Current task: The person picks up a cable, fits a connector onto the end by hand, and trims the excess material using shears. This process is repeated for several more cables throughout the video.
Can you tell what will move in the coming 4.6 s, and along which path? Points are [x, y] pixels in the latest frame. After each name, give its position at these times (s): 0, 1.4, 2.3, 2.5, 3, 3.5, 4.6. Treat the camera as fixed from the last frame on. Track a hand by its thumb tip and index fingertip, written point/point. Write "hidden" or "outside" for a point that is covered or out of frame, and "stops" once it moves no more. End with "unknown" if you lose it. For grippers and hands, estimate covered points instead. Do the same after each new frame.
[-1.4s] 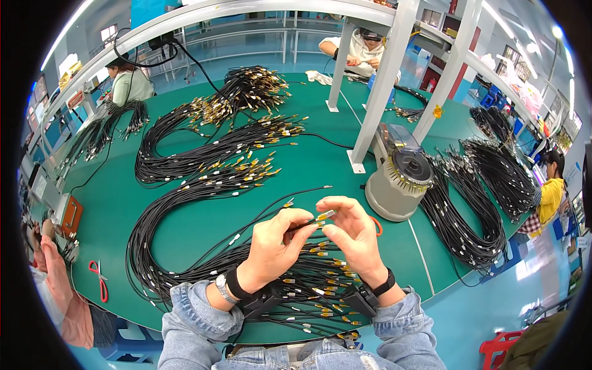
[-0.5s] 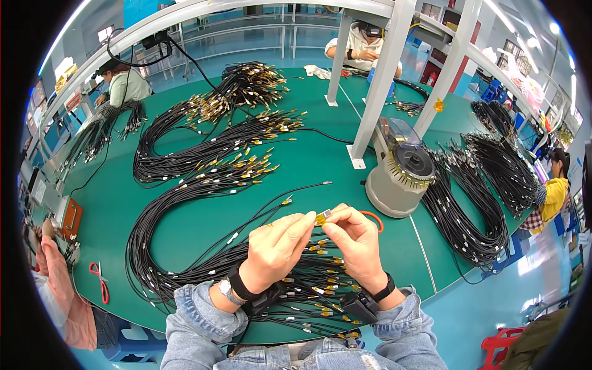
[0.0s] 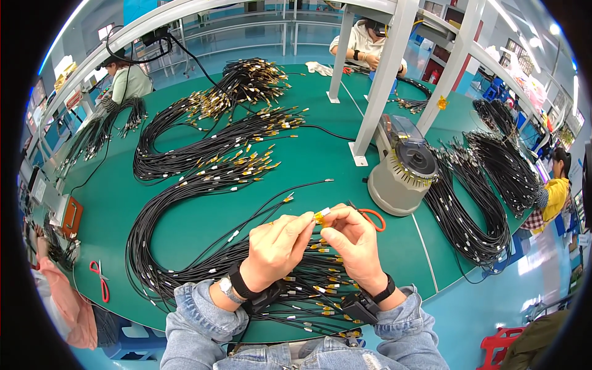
black cable with connector: [311, 220] [319, 234] [347, 267] [343, 240] [343, 248] [343, 248] hidden
black cable with connector: [303, 185] [303, 185] [303, 185] [303, 185] [305, 187] [308, 159] [327, 233]
black cable with yellow-taped connector: [276, 204] [276, 204] [276, 204] [276, 204] [276, 206] [271, 186] [290, 223]
left hand: [306, 222]/[309, 215] [316, 227]/[322, 249] [345, 266]/[344, 279] [342, 247]/[340, 243] [270, 206]/[267, 199] [262, 181]/[257, 178] [263, 229]/[266, 220]
right hand: [322, 233]/[323, 219] [327, 234]/[329, 231] [358, 234]/[350, 243] [387, 196]/[377, 208] [383, 194]/[377, 198] [393, 192]/[386, 196] [355, 242]/[350, 234]

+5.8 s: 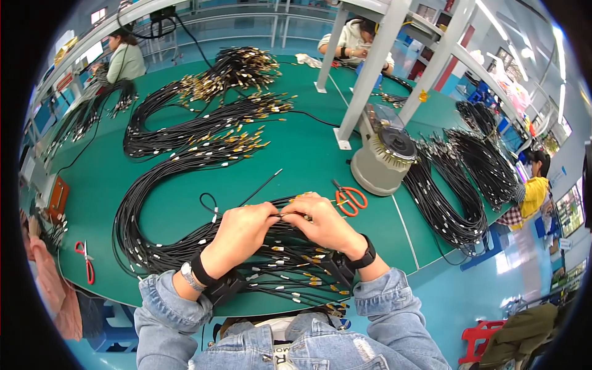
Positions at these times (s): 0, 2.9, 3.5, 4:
black cable with connector: [279, 216] [283, 202] stops
left hand: [274, 218]/[273, 212] [287, 215]/[291, 213] [285, 214]/[287, 219] [282, 210]/[284, 219]

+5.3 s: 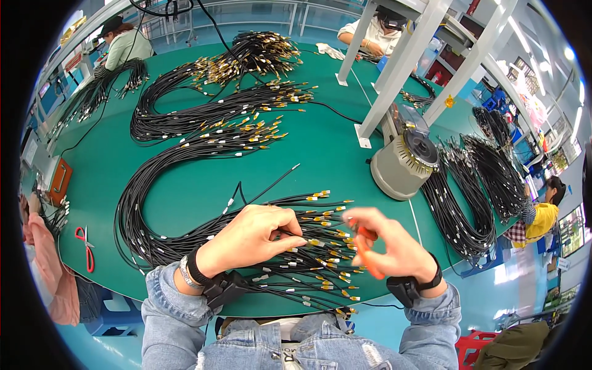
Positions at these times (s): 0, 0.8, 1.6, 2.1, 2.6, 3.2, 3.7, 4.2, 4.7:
orange-handled shears: [364, 244] [347, 252] [374, 198] stops
black cable with connector: [298, 240] [303, 239] [307, 224] [292, 225] [303, 225] [313, 216] [304, 204] [305, 207] [306, 212]
left hand: [302, 243]/[295, 237] [305, 246]/[299, 238] [309, 232]/[306, 225] [280, 215]/[300, 205] [304, 212]/[309, 202] [300, 215]/[315, 213] [300, 206]/[303, 199] [304, 210]/[304, 206] [306, 212]/[305, 219]
right hand: [355, 253]/[348, 215] [346, 264]/[331, 240] [373, 204]/[373, 186] [328, 223]/[325, 204] [325, 222]/[329, 221] [331, 214]/[331, 220] [314, 216]/[310, 208] [314, 221]/[316, 218] [315, 220]/[318, 217]

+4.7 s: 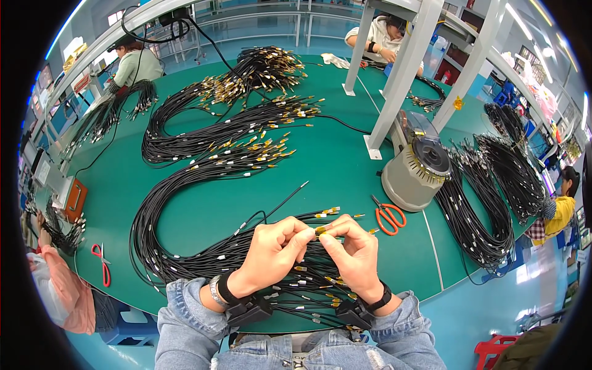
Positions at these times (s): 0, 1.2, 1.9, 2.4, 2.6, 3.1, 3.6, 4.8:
black cable with connector: [311, 232] [311, 265] hidden hidden hidden hidden hidden hidden
black cable with connector: [291, 195] [291, 195] [291, 195] [290, 185] [295, 189] [308, 210] [308, 226] [308, 229]
piece of yellow tape: hidden hidden hidden hidden hidden [451, 173] [327, 227] [315, 226]
left hand: [310, 233]/[310, 239] [313, 264]/[307, 284] [269, 206]/[267, 197] [291, 188]/[289, 192] [297, 189]/[300, 194] [307, 213]/[306, 212] [304, 231]/[306, 223] [306, 234]/[305, 224]
right hand: [321, 240]/[323, 237] [320, 265]/[319, 261] [384, 195]/[376, 199] [447, 186]/[442, 184] [462, 177]/[457, 177] [456, 172]/[453, 174] [326, 233]/[328, 230] [318, 234]/[318, 231]

